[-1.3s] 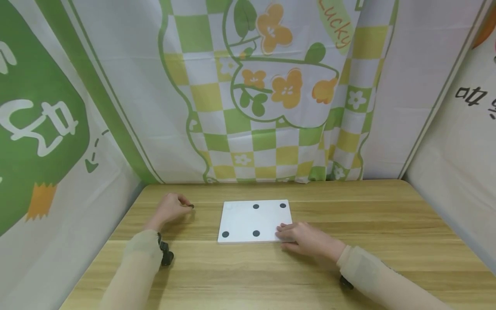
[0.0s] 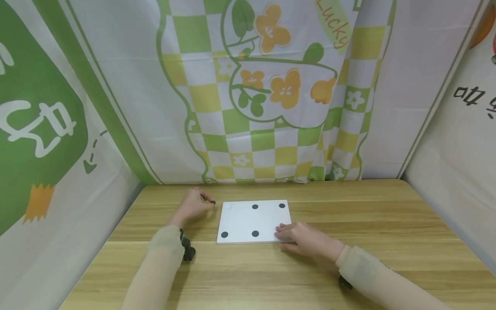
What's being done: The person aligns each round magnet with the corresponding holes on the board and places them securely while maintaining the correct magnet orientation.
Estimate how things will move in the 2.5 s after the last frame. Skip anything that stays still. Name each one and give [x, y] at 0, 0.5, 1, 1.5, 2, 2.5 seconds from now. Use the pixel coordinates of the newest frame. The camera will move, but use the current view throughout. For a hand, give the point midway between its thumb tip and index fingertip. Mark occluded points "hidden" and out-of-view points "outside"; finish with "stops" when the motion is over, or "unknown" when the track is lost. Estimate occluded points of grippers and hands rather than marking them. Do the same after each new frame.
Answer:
small round black magnet: [213, 202] [220, 203] [223, 204] [226, 205] [229, 206] hidden
left hand: [206, 202] [213, 203] [217, 204] [220, 204] [222, 205] unknown

